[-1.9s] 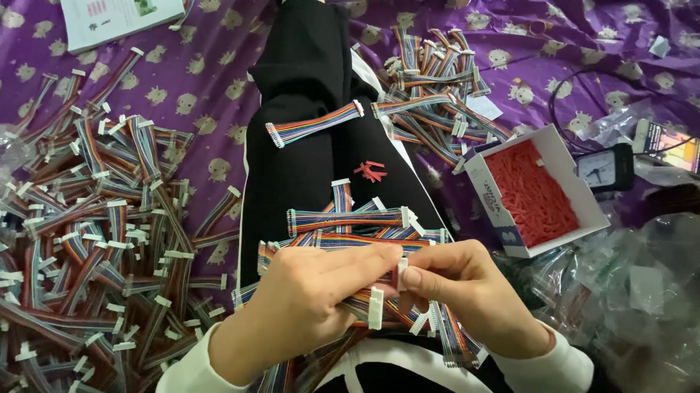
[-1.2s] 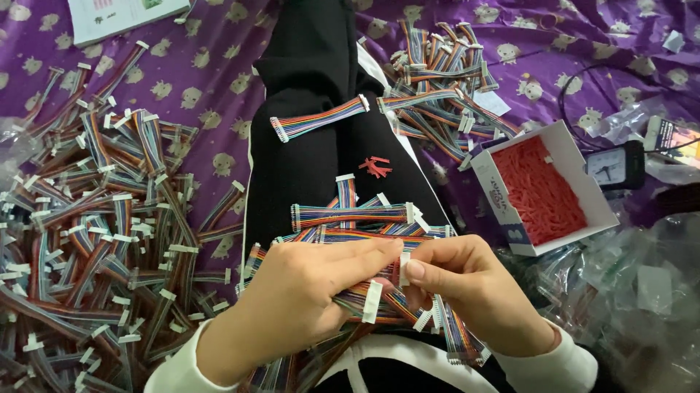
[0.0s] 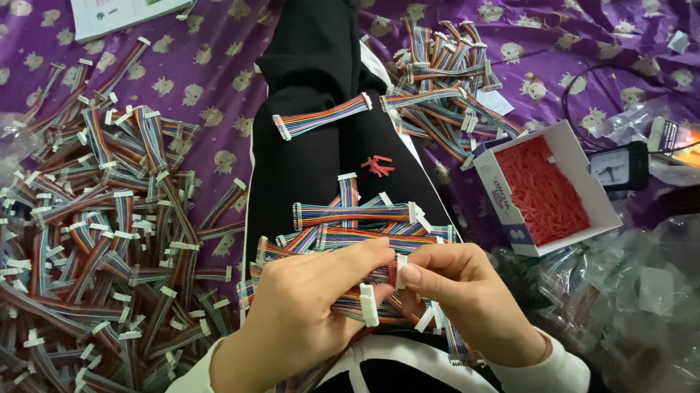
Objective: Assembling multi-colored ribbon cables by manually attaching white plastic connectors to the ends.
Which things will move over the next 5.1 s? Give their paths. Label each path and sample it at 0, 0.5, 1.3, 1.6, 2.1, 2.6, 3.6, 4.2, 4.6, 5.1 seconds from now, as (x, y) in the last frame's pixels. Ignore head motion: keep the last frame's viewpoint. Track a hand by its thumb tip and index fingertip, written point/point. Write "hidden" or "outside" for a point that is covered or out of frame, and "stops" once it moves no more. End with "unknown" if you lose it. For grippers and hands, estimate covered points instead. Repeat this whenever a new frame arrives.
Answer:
rainbow ribbon cable with thick white connector: (348, 305) (346, 311) (336, 300) (340, 310) (344, 313) (351, 317) (342, 324) (321, 279) (320, 274) (319, 293)
rainbow ribbon cable with white connectors: (383, 274) (381, 279) (379, 279) (381, 283) (379, 280) (378, 291) (377, 290) (363, 297) (365, 295) (367, 289)
small red plastic clip: (393, 273) (388, 277) (390, 278) (390, 278) (389, 278) hidden hidden (369, 294) stops
left hand: (385, 299)/(385, 253) (372, 299)/(386, 257) (384, 301)/(387, 259) (376, 299)/(387, 265) (371, 303)/(377, 255) (360, 297)/(380, 269) (355, 309)/(379, 268) (355, 296)/(363, 284) (360, 295)/(371, 287) (363, 294)/(368, 267)
right hand: (408, 273)/(401, 291) (401, 278)/(394, 298) (404, 277)/(399, 295) (402, 280)/(395, 297) (404, 279)/(397, 299) (397, 293)/(385, 296) (393, 285)/(388, 305) (384, 300)/(382, 322) (382, 298)/(375, 316) (392, 289)/(388, 308)

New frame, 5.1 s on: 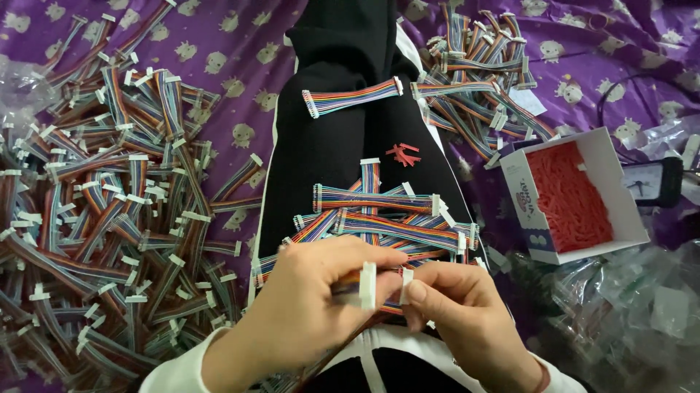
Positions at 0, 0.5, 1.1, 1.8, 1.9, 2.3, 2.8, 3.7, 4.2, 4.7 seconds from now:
rainbow ribbon cable with thick white connector: (346, 287) (359, 317) (348, 303) (348, 290) (363, 290) (368, 303) (366, 302) (363, 285) (361, 317) (363, 329)
rainbow ribbon cable with white connectors: (392, 286) (389, 290) (387, 284) (372, 258) (387, 268) (393, 280) (391, 282) (381, 279) (384, 295) (393, 302)
small red plastic clip: (394, 290) (395, 290) (402, 278) (408, 266) (407, 272) (403, 282) (402, 283) (414, 279) (404, 298) (406, 303)
left hand: (391, 293)/(398, 265) (368, 313)/(401, 271) (391, 320)/(400, 249) (368, 285)/(392, 247) (379, 297)/(406, 247) (371, 295)/(405, 263) (385, 301)/(408, 265) (354, 308)/(365, 287) (376, 324)/(406, 279) (386, 321)/(414, 281)
right hand: (414, 288)/(408, 307) (407, 292)/(399, 309) (411, 289)/(401, 304) (426, 266)/(407, 283) (423, 272)/(408, 290) (415, 283)/(407, 301) (415, 281)/(404, 301) (429, 274)/(420, 299) (416, 296)/(405, 317) (418, 302)/(407, 318)

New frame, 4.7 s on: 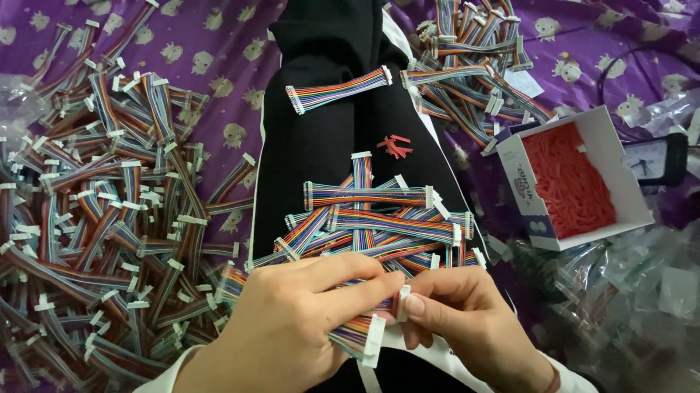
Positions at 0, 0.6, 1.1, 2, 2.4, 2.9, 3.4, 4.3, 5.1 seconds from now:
rainbow ribbon cable with thick white connector: (348, 334) (334, 329) (264, 276) (349, 303) (353, 303) (353, 298) (351, 311) (321, 293) (351, 301)
rainbow ribbon cable with white connectors: (383, 302) (378, 300) (333, 273) (373, 297) (374, 298) (377, 295) (381, 293) (363, 284) (376, 296)
small red plastic clip: (396, 303) (389, 301) (397, 274) (389, 293) (384, 303) (389, 301) (389, 295) (392, 283) (384, 298)
left hand: (374, 325)/(400, 283) (375, 323)/(389, 284) (363, 360)/(332, 187) (371, 321)/(390, 289) (370, 315)/(391, 299) (378, 310)/(391, 312) (345, 320)/(388, 282) (388, 378)/(376, 227) (369, 315)/(386, 296)
right hand: (411, 301)/(400, 317) (403, 297)/(395, 317) (412, 273)/(404, 298) (393, 308)/(383, 325) (392, 303)/(379, 321) (398, 302)/(385, 322) (402, 294)/(384, 312) (407, 281)/(392, 301) (387, 305)/(379, 330)

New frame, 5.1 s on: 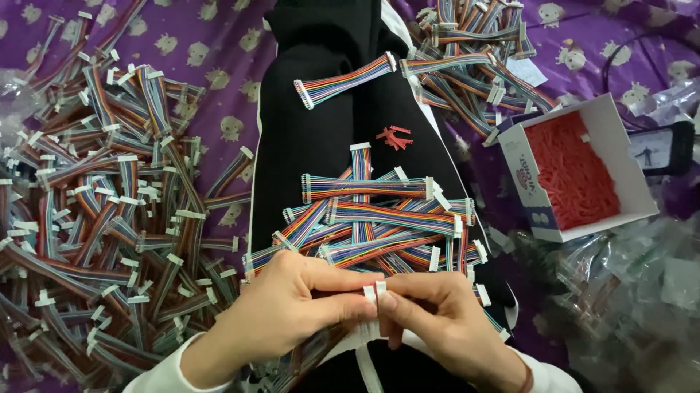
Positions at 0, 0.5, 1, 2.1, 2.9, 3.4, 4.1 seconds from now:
rainbow ribbon cable with thick white connector: (346, 295) (344, 298) (347, 299) (336, 324) (329, 297) (344, 297) (296, 105)
rainbow ribbon cable with white connectors: (372, 289) (374, 298) (373, 302) (360, 298) (364, 287) (367, 289) (340, 113)
small red plastic clip: (380, 292) (374, 303) (377, 308) (378, 302) (380, 288) hidden hidden
left hand: (364, 308)/(382, 289) (361, 312)/(383, 297) (364, 317)/(387, 302) (374, 321)/(375, 285) (344, 313)/(365, 257) (362, 310)/(374, 289) (344, 120)/(339, 98)
right hand: (383, 299)/(375, 323) (384, 302)/(372, 320) (379, 311)/(373, 333) (393, 300)/(376, 314) (392, 288)/(376, 304) (384, 308)/(368, 313) (481, 259)/(456, 235)

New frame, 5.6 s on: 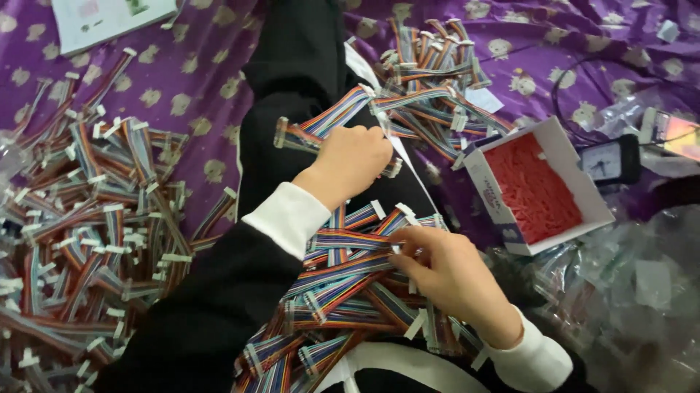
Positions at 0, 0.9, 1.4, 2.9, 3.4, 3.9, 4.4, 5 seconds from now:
rainbow ribbon cable with thick white connector: (323, 146) (356, 327) (325, 282) (330, 305) (331, 315) (324, 308) (329, 315) (326, 317)
rainbow ribbon cable with white connectors: (352, 279) (383, 301) (358, 268) (351, 275) (350, 279) stops
small red plastic clip: hidden (391, 255) (374, 260) (372, 278) (370, 281) (369, 284) stops
left hand: (373, 154)/(372, 152) (375, 295)/(388, 269) (365, 285)/(373, 238) (371, 296)/(372, 257) (368, 311)/(375, 255) (347, 311)/(373, 261) (336, 309)/(372, 258) (359, 299)/(368, 271)
right hand: (397, 265)/(390, 247) (406, 259)/(390, 272) (397, 283)/(387, 228) (386, 275)/(390, 304) (386, 277)/(386, 303) (385, 279)/(384, 304) (384, 278)/(381, 303) (387, 284)/(382, 303)

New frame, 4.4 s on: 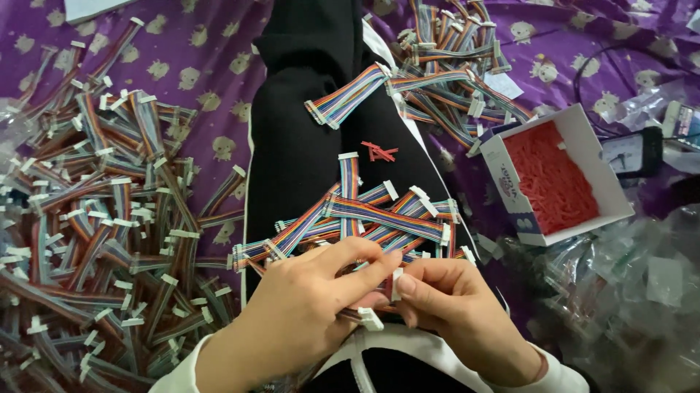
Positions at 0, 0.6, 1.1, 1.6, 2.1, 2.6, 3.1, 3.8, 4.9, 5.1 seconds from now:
rainbow ribbon cable with thick white connector: (350, 316) (348, 318) (346, 309) (330, 286) (344, 289) (346, 286) (339, 307) (332, 311) (340, 306) (336, 300)
rainbow ribbon cable with white connectors: (382, 285) (379, 288) (377, 287) (364, 272) (372, 284) (375, 282) (367, 285) (373, 295) (378, 290) (375, 287)
left hand: (356, 308)/(397, 258) (383, 300)/(395, 272) (369, 308)/(394, 264) (356, 299)/(372, 233) (365, 298)/(378, 276) (371, 295)/(385, 281) (371, 312)/(379, 271) (364, 315)/(380, 281) (379, 309)/(387, 272) (377, 308)/(383, 269)
right hand: (403, 277)/(399, 303) (407, 284)/(401, 303) (407, 285)/(401, 305) (410, 269)/(397, 290) (392, 288)/(377, 303) (396, 284)/(381, 301) (397, 285)/(385, 308) (398, 289)/(394, 314) (402, 282)/(399, 307) (398, 282)/(390, 306)

